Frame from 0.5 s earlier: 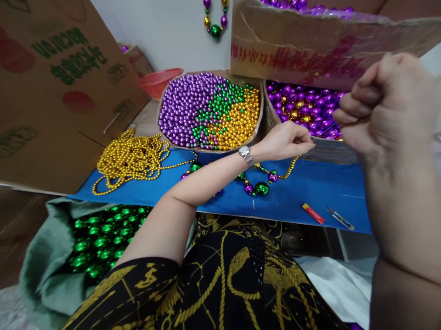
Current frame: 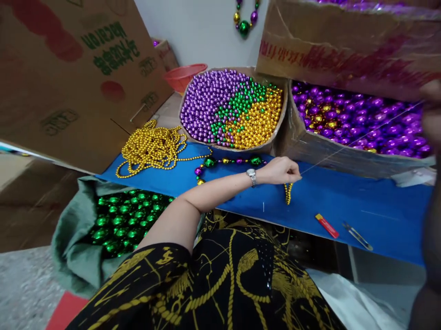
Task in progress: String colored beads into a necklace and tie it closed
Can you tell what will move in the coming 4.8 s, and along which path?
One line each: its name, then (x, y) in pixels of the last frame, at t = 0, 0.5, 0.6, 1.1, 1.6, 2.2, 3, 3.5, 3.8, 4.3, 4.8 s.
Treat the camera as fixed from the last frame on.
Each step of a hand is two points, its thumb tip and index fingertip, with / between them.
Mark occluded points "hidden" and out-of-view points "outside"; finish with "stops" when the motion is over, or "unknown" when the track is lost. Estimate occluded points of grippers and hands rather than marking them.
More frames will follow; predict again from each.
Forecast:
green, purple and gold bead necklace: (241, 165) (254, 164) (257, 163) (254, 164) (254, 163) (250, 161) (252, 161) (250, 161) (266, 173) (250, 161) (246, 161)

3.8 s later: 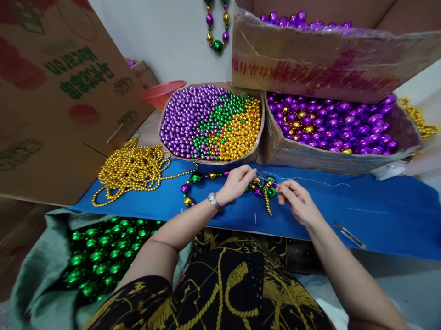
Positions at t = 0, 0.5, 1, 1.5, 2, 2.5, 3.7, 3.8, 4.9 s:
green, purple and gold bead necklace: (252, 185) (234, 176) (230, 177) (250, 179) (242, 172) (231, 163) (248, 186) (248, 187) (249, 194)
left hand: (260, 169)/(255, 179) (265, 167)/(260, 175) (271, 172)/(267, 180) (300, 100)/(296, 125) unknown
right hand: (279, 186)/(276, 190) (307, 175)/(302, 185) (298, 175)/(298, 174) (295, 139)/(303, 147) unknown

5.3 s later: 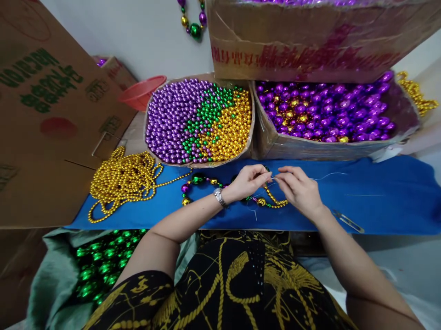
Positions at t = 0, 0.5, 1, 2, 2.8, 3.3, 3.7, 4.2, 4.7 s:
green, purple and gold bead necklace: (247, 199) (230, 186) (229, 184) (239, 190) (232, 178) (238, 190) stops
left hand: (275, 173)/(269, 181) (266, 186)/(263, 186) (263, 182)/(261, 183) (252, 178)/(252, 177) (252, 186)/(259, 180) (241, 176)/(239, 182) (237, 172)/(233, 179) (241, 168)/(246, 174) (252, 169)/(253, 175)
right hand: (278, 180)/(276, 179) (273, 182)/(270, 180) (263, 180)/(262, 181) (257, 169)/(255, 173) (260, 183)/(261, 189) (269, 179)/(270, 183) (279, 163)/(280, 173) (274, 176)/(273, 180) (263, 164)/(258, 159)

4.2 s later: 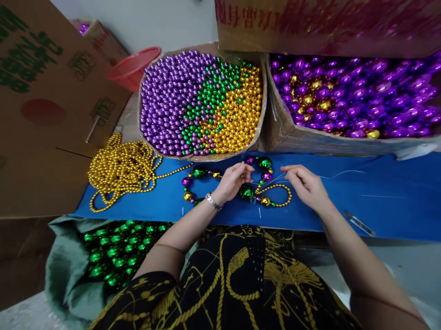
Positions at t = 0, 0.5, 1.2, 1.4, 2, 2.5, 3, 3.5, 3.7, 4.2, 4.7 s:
green, purple and gold bead necklace: (245, 191) (246, 191) (244, 192) (244, 191) (248, 194) (247, 193) (247, 193) (251, 197) (253, 196) (255, 190) (257, 187)
left hand: (247, 165)/(252, 171) (260, 168)/(260, 173) (261, 172)/(259, 176) (259, 170)/(258, 174) (248, 167)/(244, 173) (256, 172)/(249, 178) (256, 162)/(253, 170) (298, 169)/(298, 167) (306, 180)/(306, 172) (306, 190)/(316, 183) (301, 188)/(309, 188)
right hand: (285, 176)/(283, 180) (273, 161)/(267, 155) (257, 177)/(253, 178) (263, 176)/(260, 176) (297, 168)/(296, 173) (294, 170)/(301, 177) (294, 178)/(293, 172) (303, 168)/(297, 171) (328, 158)/(316, 161) (363, 150)/(352, 155) (364, 153)/(347, 157)

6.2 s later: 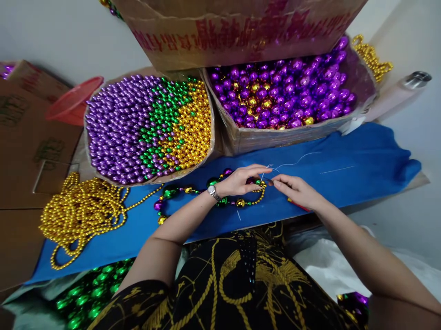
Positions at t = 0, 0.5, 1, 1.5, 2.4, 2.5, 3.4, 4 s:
green, purple and gold bead necklace: (217, 195) (217, 195) (217, 198) (221, 199) (225, 197) (229, 200) (231, 204) (226, 202)
small metal thread snips: (271, 182) (271, 182) (302, 173) (326, 181) (326, 181) (326, 181) (319, 179) (334, 187)
red lighter: (298, 204) (298, 204) (298, 204) (298, 204) (298, 204) (298, 204) (298, 204) (293, 190)
left hand: (263, 189)/(274, 171) (264, 190)/(274, 173) (259, 183)/(266, 164) (257, 170)/(260, 140) (252, 169)/(252, 144) (259, 178)/(263, 155) (263, 183)/(277, 166) (268, 187)/(273, 161)
right hand: (273, 183)/(270, 187) (271, 184)/(266, 186) (303, 179)/(300, 175) (255, 180)/(252, 173) (266, 199)/(259, 189) (278, 195)/(271, 186) (325, 181)/(322, 177) (296, 193)/(285, 188)

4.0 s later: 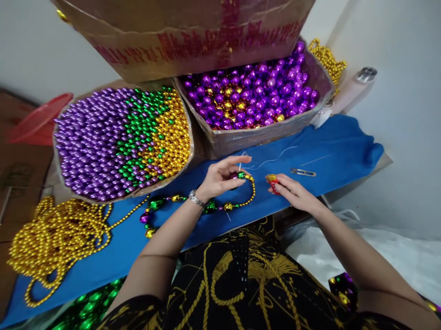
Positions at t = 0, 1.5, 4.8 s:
green, purple and gold bead necklace: (207, 204) (204, 206) outside
red lighter: (274, 183) (277, 174) (298, 226)
left hand: (246, 184)/(249, 158) (242, 182)/(246, 153) (220, 172)/(230, 173)
right hand: (276, 186)/(267, 182) (273, 175)/(275, 172) unknown

